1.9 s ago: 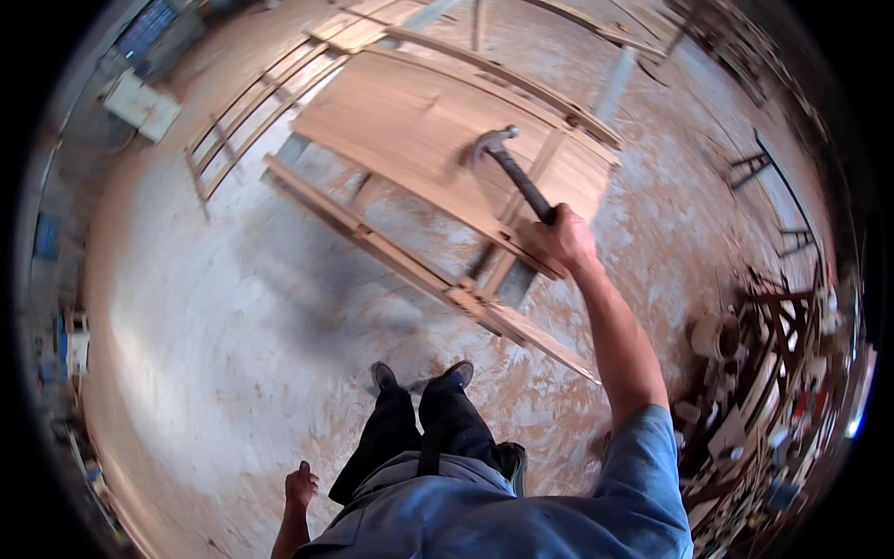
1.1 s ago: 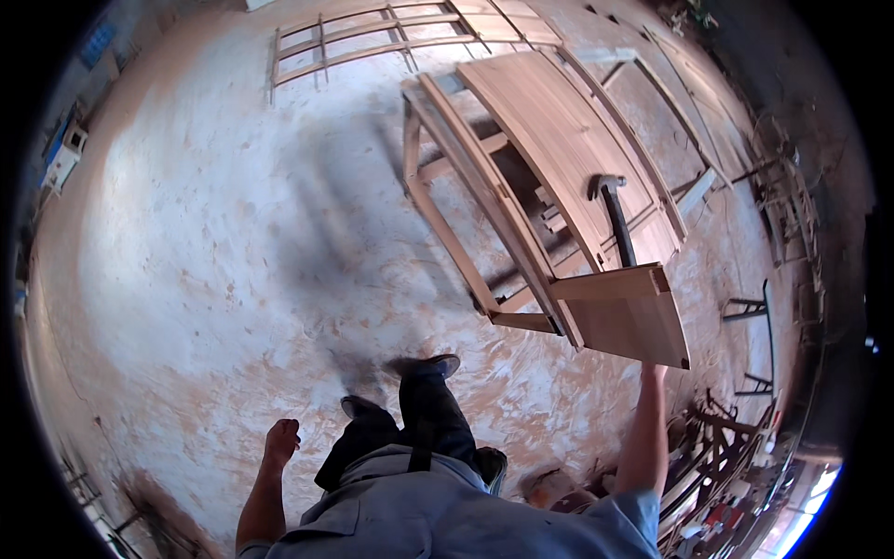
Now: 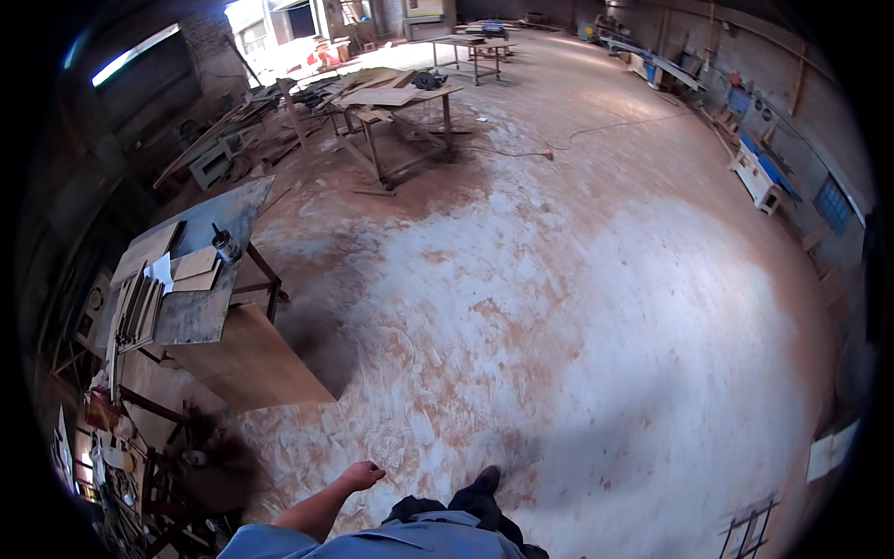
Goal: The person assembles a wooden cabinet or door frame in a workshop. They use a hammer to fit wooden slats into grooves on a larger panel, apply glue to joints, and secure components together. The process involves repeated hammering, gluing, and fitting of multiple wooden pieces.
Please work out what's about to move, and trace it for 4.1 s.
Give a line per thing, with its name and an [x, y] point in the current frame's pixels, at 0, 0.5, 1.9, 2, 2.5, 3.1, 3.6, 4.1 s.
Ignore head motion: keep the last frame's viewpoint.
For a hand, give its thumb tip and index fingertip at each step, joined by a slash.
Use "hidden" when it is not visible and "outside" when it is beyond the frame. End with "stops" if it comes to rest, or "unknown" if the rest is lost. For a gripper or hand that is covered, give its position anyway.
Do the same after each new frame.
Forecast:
wide wooden panel with knots: [380, 96] [380, 96] [388, 90] [388, 92] [380, 80] [381, 96] [382, 179] [422, 307]
left hand: [386, 470]/[379, 471] [378, 418]/[378, 429] [389, 113]/[391, 119] [389, 113]/[391, 119] [387, 102]/[385, 105] [412, 124]/[402, 134] [453, 203]/[448, 228] [531, 400]/[526, 424]
right hand: [581, 556]/outside [594, 346]/[592, 350] [525, 153]/[526, 159] [520, 142]/[522, 148] [468, 88]/[469, 91] [389, 105]/[384, 118] [384, 151]/[384, 155] [383, 255]/[383, 250]

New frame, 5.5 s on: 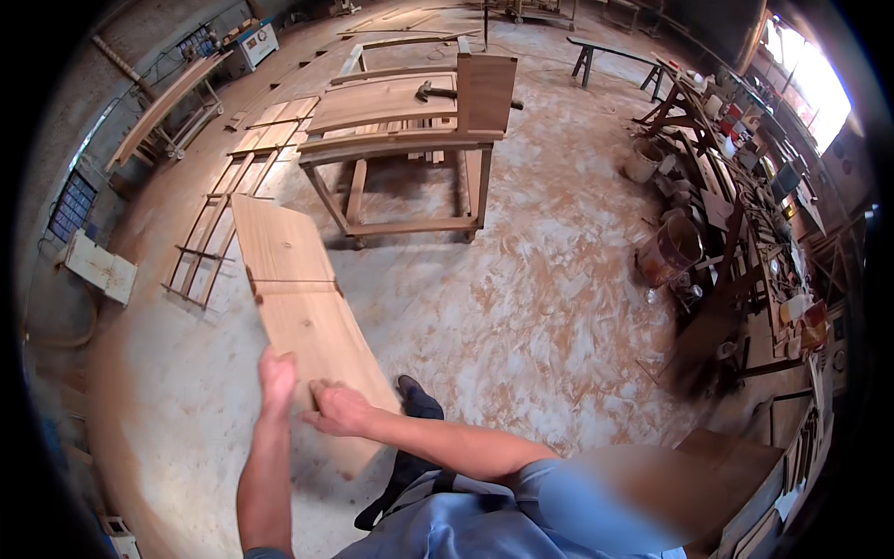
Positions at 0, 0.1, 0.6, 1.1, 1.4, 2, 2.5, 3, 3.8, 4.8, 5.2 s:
wide wooden panel with knots: [304, 319] [309, 308] [339, 257] [339, 147] [339, 115] [337, 104] [349, 118] [382, 116] [388, 118] [373, 117] [391, 127]
left hand: [293, 355]/[294, 347] [276, 344]/[278, 335] [264, 255]/[275, 247] [262, 128]/[271, 119] [264, 97]/[276, 89] [268, 80]/[277, 75] [281, 65]/[283, 64] [306, 65]/[309, 63] [311, 77]/[318, 71] [328, 85]/[336, 78] [328, 87]/[339, 82]
right hand: [313, 407]/[324, 384] [308, 378]/[319, 348] [420, 198]/[438, 178] [420, 119]/[421, 107] [412, 91]/[417, 77] [408, 74]/[415, 64] [486, 55]/[496, 39] [487, 75]/[489, 63] stops

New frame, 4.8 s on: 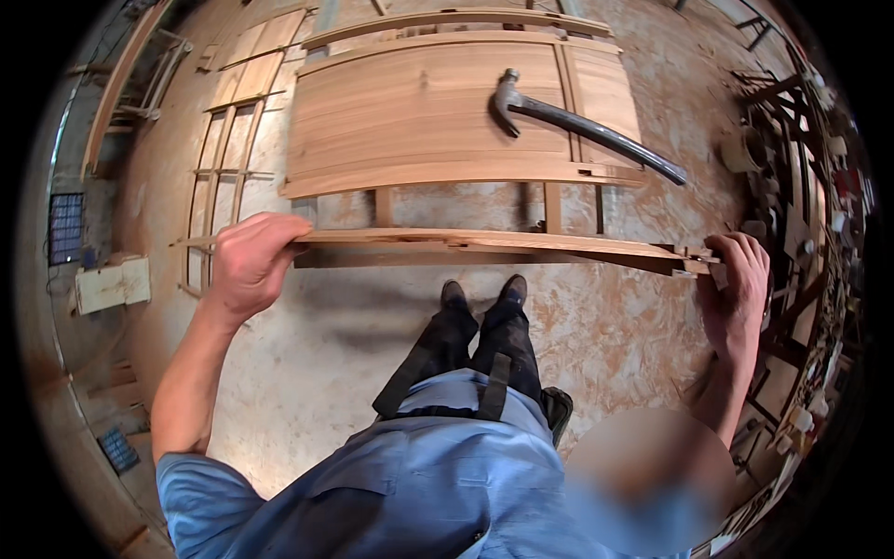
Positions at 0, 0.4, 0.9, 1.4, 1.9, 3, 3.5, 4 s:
claw hammer with dark handle: [587, 129] [587, 129] [587, 129] [586, 132] [586, 120] [599, 119] [589, 114] [582, 109]
wide wooden panel with knots: [419, 242] [458, 250] [431, 249] [418, 268] [422, 271] [438, 256] stops
left hand: [296, 243]/[306, 226] [299, 249]/[320, 231] [309, 257]/[324, 243] [293, 264]/[316, 242] [291, 273]/[311, 239] [551, 344]/[534, 283] [600, 386]/[554, 391] [632, 350]/[604, 362]
right hand: [708, 270]/[720, 244] [695, 272]/[710, 253] [727, 277]/[735, 237] [661, 184]/[660, 157] [652, 168]/[657, 156] [635, 150]/[641, 143] [619, 133]/[621, 121] [617, 117]/[611, 97]

